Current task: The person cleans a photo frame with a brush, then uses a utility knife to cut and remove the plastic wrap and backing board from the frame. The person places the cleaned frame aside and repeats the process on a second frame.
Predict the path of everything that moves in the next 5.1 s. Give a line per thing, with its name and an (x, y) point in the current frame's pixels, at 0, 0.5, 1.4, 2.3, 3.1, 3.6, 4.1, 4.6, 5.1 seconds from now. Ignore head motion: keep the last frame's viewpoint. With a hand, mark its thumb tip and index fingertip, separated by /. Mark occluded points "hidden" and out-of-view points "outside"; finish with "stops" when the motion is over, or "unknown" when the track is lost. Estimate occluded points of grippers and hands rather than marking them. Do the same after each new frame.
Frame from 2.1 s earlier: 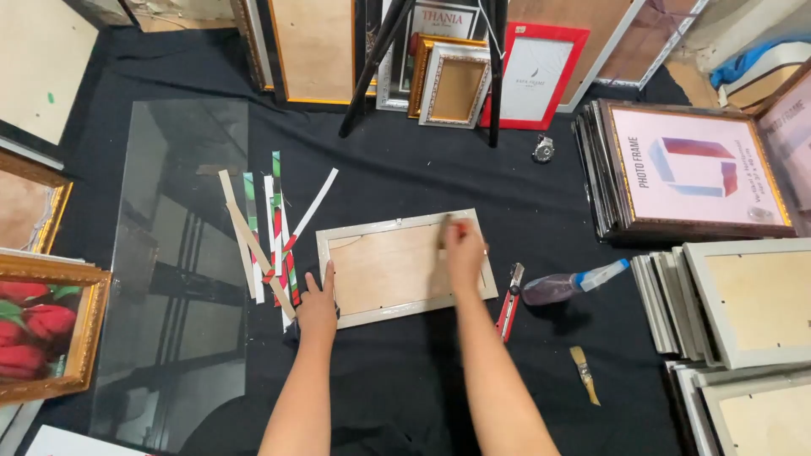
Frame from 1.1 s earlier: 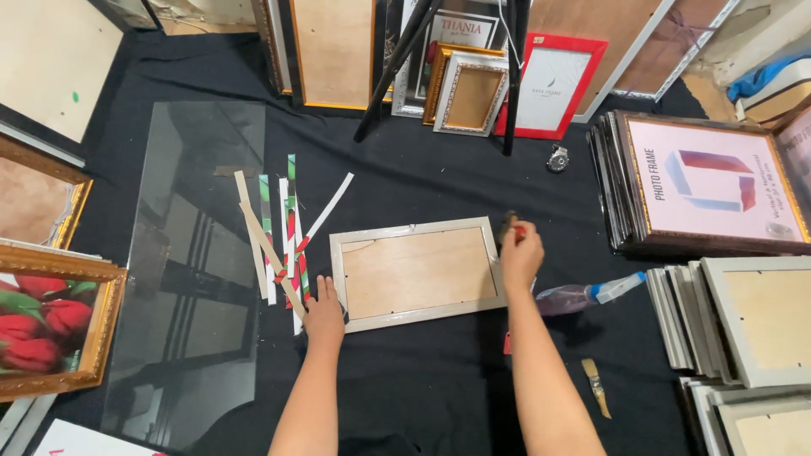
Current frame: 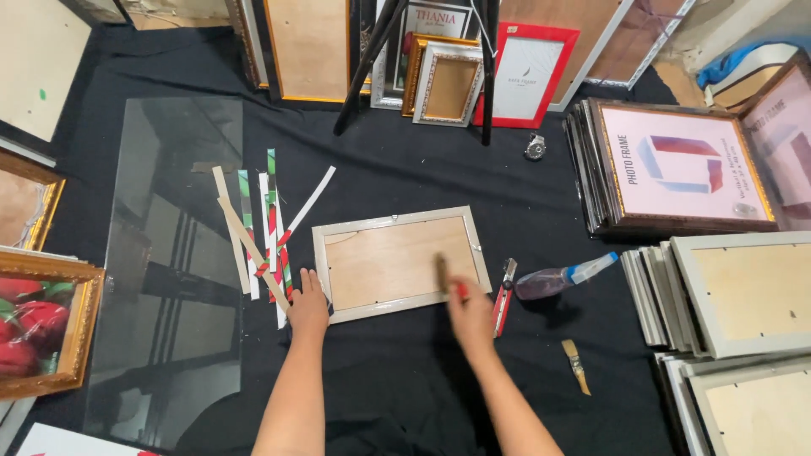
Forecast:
black photo frame with tulip print and pale back: (400, 263) (400, 263) (400, 263) (391, 248) (413, 214) (386, 216) stops
wide paintbrush with red-tipped handle: (449, 279) (508, 279) (525, 280) (499, 281) (475, 233) (455, 226) (458, 202) (477, 241) (448, 236)
left hand: (322, 322)/(312, 274) (372, 285)/(374, 261) (468, 301)/(477, 295) (464, 274)/(473, 252) (408, 250)/(376, 214) (364, 232)/(341, 216) (374, 233)/(347, 213) (374, 236)/(349, 211) (377, 228)/(350, 208)
right hand: (455, 287)/(452, 280) (510, 283)/(510, 279) (529, 287)/(522, 283) (465, 238)/(465, 243) (537, 219)/(505, 228) (476, 211)/(473, 217) (482, 189)/(481, 196) (492, 227)/(492, 234) (461, 218)/(462, 225)

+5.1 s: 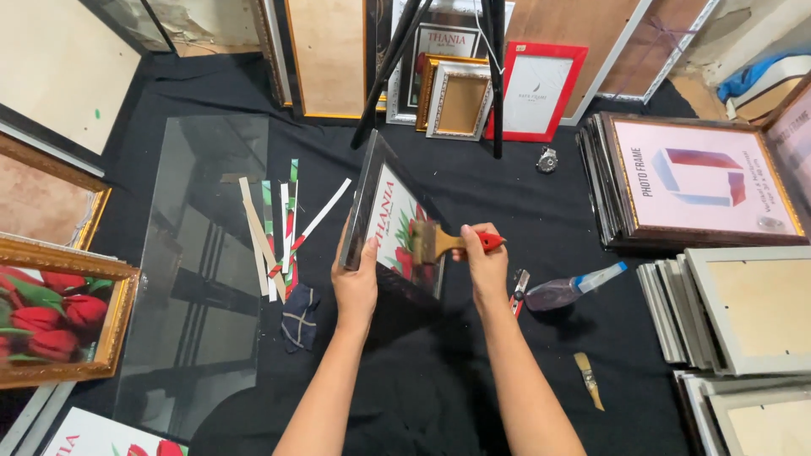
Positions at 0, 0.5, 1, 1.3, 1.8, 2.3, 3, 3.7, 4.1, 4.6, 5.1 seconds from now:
black photo frame with tulip print and pale back: (397, 225) (403, 225) (411, 226) (408, 226) (409, 219) (405, 220) (366, 228) (292, 268) (16, 421) outside outside
wide paintbrush with red-tipped handle: (447, 242) (452, 255) (438, 250) (470, 251) (466, 232) (486, 297) (468, 289) stops
left hand: (380, 233)/(356, 214) (385, 235)/(362, 215) (389, 240)/(366, 222) (385, 239)/(360, 223) (395, 238)/(370, 215) (394, 240)/(363, 210) (358, 266)/(358, 256) (222, 357)/(196, 327) outside outside outside
right hand: (465, 227)/(465, 234) (483, 248)/(478, 252) (459, 239)/(456, 244) (495, 243)/(491, 248) (499, 228)/(498, 236) (515, 288)/(513, 293) (476, 326)/(459, 306) (332, 253)/(338, 234) (57, 381)/(53, 352) outside (110, 400)/(112, 391)

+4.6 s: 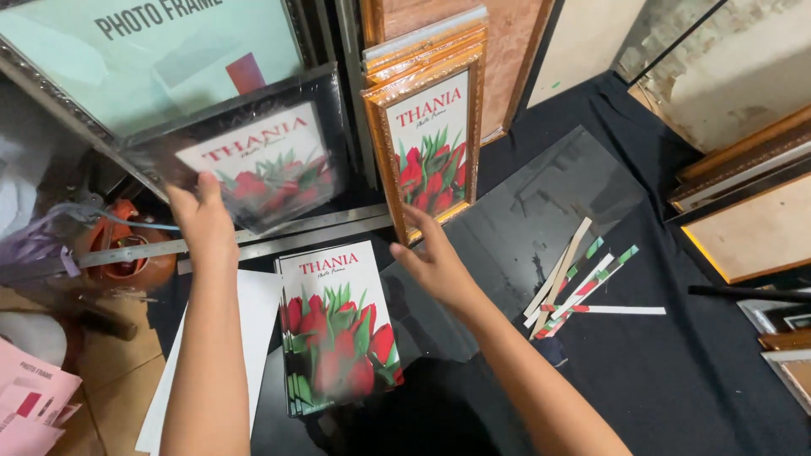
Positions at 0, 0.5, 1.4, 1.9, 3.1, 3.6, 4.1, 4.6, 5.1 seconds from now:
black photo frame with tulip print and pale back: (247, 158) (248, 120) hidden hidden hidden hidden hidden hidden hidden
plastic-wrapped photo frame with pale wooden backing: outside outside outside outside outside outside outside outside (650, 453)
left hand: (203, 170)/(170, 158) (203, 122)/(188, 139) (532, 340)/(539, 327) outside outside outside outside outside (610, 439)/(586, 430)
right hand: (389, 248)/(402, 206) (443, 304)/(436, 292) outside outside outside outside outside outside outside

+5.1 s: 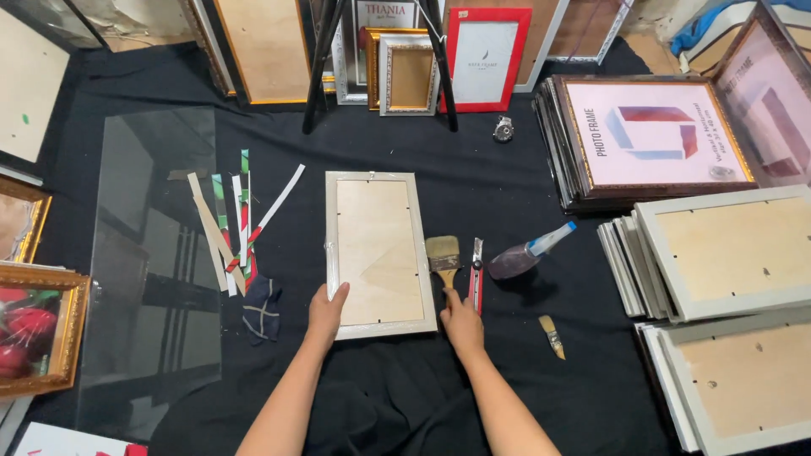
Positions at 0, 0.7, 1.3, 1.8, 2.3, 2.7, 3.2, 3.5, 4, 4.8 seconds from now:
red utility knife: (476, 276) (476, 276) (476, 276) (476, 276) (480, 279) (455, 311) (433, 303) (423, 293) (403, 302) (396, 297)
left hand: (347, 282)/(342, 291) (333, 294)/(323, 286) (351, 327)/(342, 304) (350, 334)/(330, 316) (356, 334)/(328, 312) (357, 333)/(330, 310) (357, 329)/(329, 305) (358, 327)/(333, 300) (360, 325)/(348, 296) (359, 324)/(348, 295)
right hand: (448, 310)/(445, 290) (457, 306)/(456, 287) (428, 319)/(431, 312) (470, 307)/(473, 304) (477, 302)/(495, 291) (471, 273)/(451, 306) (426, 295)/(428, 287) (420, 281)/(422, 282) (406, 303)/(412, 297) (401, 300)/(404, 292)

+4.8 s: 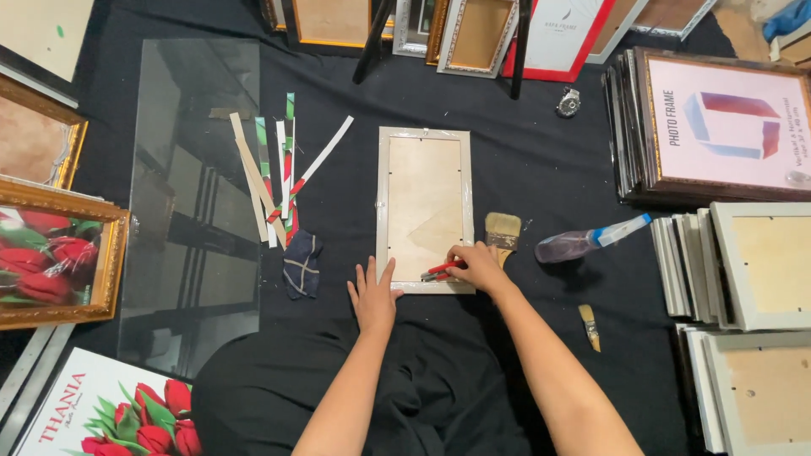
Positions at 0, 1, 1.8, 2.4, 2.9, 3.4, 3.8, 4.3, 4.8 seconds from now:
red utility knife: (445, 269) (434, 279) (430, 262) (419, 263) (418, 262) (434, 258) (447, 255) (461, 266) (447, 265)
left hand: (401, 291)/(392, 260) (402, 293)/(392, 262) (408, 297)/(394, 267) (404, 289)/(381, 257) (404, 290)/(382, 256) (401, 287)/(389, 258) (401, 287)/(380, 256) (406, 279)/(389, 245) (406, 279)/(386, 244)
right hand: (446, 272)/(450, 264) (442, 279)/(438, 277) (433, 272)/(435, 262) (428, 268)/(428, 261) (418, 269)/(422, 262) (386, 270)/(396, 265) (458, 267)/(461, 256) (454, 278)/(467, 262) (445, 260)/(463, 257)

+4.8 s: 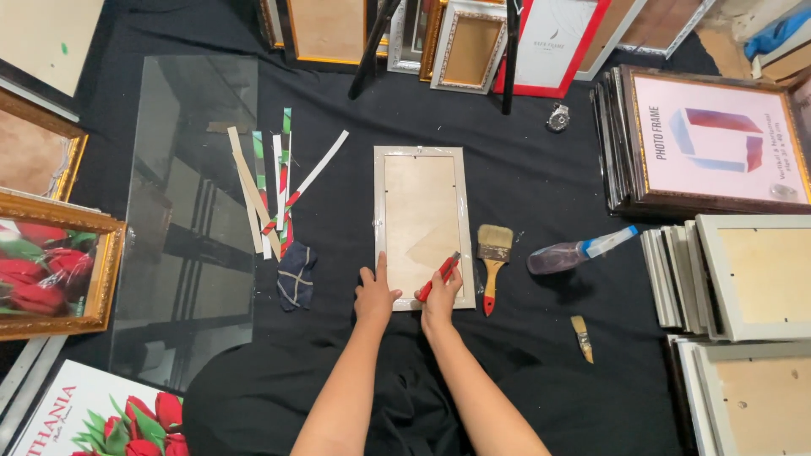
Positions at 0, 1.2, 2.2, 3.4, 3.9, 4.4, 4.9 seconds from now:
red utility knife: (440, 276) (457, 222) (444, 204) (440, 205) (444, 203) (435, 203) (455, 209)
left hand: (400, 290)/(380, 255) (399, 247)/(371, 217) (392, 248)/(370, 223) stops
right hand: (438, 272)/(456, 268) (449, 227)/(461, 217) (434, 210)/(452, 203) (435, 202)/(449, 202) (433, 208)/(451, 204) (428, 200)/(447, 200) (455, 204)/(459, 206)

